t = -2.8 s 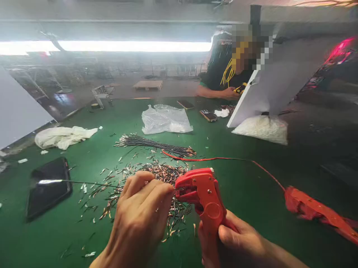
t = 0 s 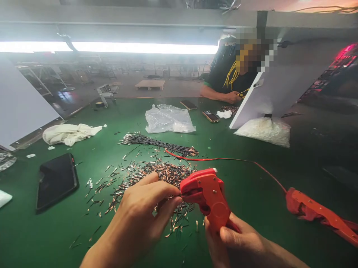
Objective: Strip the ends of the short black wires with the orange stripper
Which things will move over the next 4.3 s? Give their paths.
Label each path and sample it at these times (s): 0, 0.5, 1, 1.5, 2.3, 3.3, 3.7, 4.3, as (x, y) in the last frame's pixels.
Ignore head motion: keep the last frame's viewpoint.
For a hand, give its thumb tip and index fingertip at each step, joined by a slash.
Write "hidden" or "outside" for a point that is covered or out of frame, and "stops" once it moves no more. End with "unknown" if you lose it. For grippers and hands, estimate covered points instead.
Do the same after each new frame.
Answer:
left hand: (175, 194)/(181, 200) (173, 193)/(178, 208) (171, 193)/(175, 211) (170, 194)/(174, 206) (161, 189)/(174, 203) (167, 194)/(172, 209) (166, 194)/(169, 210) (169, 194)/(173, 202)
right hand: (218, 230)/(212, 248) (221, 232)/(209, 248) (221, 245)/(210, 264) (221, 236)/(216, 251) (220, 229)/(218, 263) (218, 234)/outside (218, 238)/(217, 262) (211, 238)/(220, 258)

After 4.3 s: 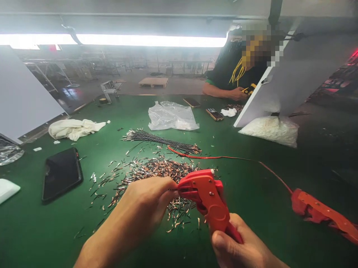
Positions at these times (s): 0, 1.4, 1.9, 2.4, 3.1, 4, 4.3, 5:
orange wire stripper: (217, 211) (241, 178) (231, 179) (239, 172) (219, 195) (221, 184) (224, 183) (223, 207)
left hand: (172, 191)/(176, 199) (199, 200)/(200, 210) (209, 211)/(209, 214) (193, 206)/(199, 223) (191, 198)/(198, 202) (194, 217)/(206, 200) (196, 211)/(205, 195) (194, 202)/(204, 204)
right hand: (214, 235)/(223, 256) (224, 202)/(220, 193) (219, 200)/(218, 197) (224, 190)/(223, 184) (238, 246)/(205, 230) (226, 238)/(216, 224) (237, 243)/(209, 204) (250, 254)/(224, 255)

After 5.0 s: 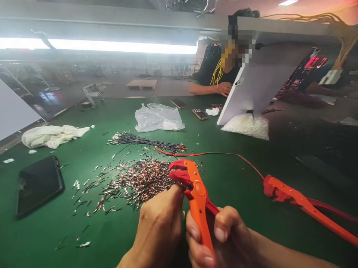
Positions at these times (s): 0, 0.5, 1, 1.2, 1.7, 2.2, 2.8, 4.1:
orange wire stripper: (200, 197) (204, 194) (207, 197) (205, 200) (207, 191) (200, 186) (203, 177) (203, 170)
left hand: (176, 196)/(186, 197) (175, 200)/(188, 200) (177, 200)/(188, 200) (179, 204)/(189, 204) (177, 200)/(186, 195) (166, 194)/(173, 202) (171, 196)/(180, 203) (176, 198)/(183, 199)
right hand: (221, 234)/(197, 237) (215, 218)/(206, 235) (213, 195)/(206, 250) (212, 198)/(206, 256) (212, 188)/(205, 238) (208, 184)/(196, 224) (199, 195)/(189, 195) (204, 182)/(211, 172)

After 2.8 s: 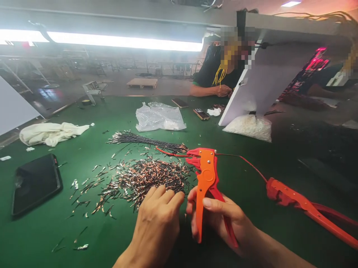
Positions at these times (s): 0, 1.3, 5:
orange wire stripper: (208, 180) (204, 172) (202, 177)
right hand: (202, 198)/(191, 197) (205, 183)/(213, 174) unknown

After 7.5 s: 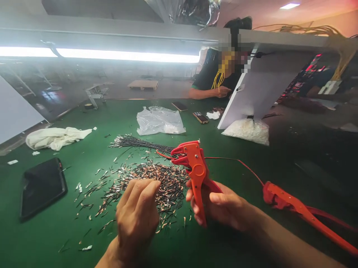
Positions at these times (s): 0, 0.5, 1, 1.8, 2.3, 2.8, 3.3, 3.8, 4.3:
orange wire stripper: (198, 173) (204, 184) (200, 192) (202, 196) (203, 197) (205, 200) (204, 196) (201, 196) (204, 199)
short black wire: hidden hidden (107, 215) (110, 217) (111, 214) (116, 214) hidden hidden hidden
left hand: (152, 185)/(163, 185) (157, 182)/(162, 180) (158, 185)/(164, 185) (157, 190)/(167, 187) (155, 190)/(168, 185) (156, 192)/(169, 186) (160, 185)/(167, 189) (161, 188)/(166, 188) (161, 188)/(169, 191)
right hand: (211, 197)/(191, 184) (212, 207)/(197, 202) (209, 226)/(191, 213) (208, 233)/(195, 225) (210, 228)/(204, 229) (211, 224)/(206, 238) (209, 216)/(200, 233) (209, 223)/(198, 234) (208, 227)/(205, 240)

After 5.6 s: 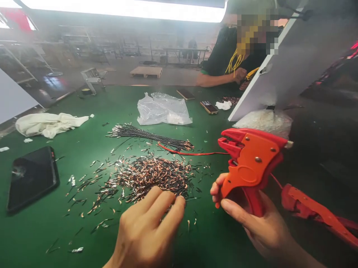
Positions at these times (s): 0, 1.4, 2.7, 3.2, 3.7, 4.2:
orange wire stripper: (246, 175) (211, 181) (221, 178) (215, 186) (208, 201) (211, 205)
left hand: (173, 206)/(183, 202) (180, 227)/(191, 229) (186, 220)/(195, 212) (165, 202)/(174, 195) (158, 192)/(165, 187) (162, 194)/(172, 190)
right hand: (223, 198)/(219, 187) (209, 195)/(203, 187) (209, 211)/(201, 201) (215, 233)/(199, 216) (218, 261)/(197, 240) outside/(205, 263)

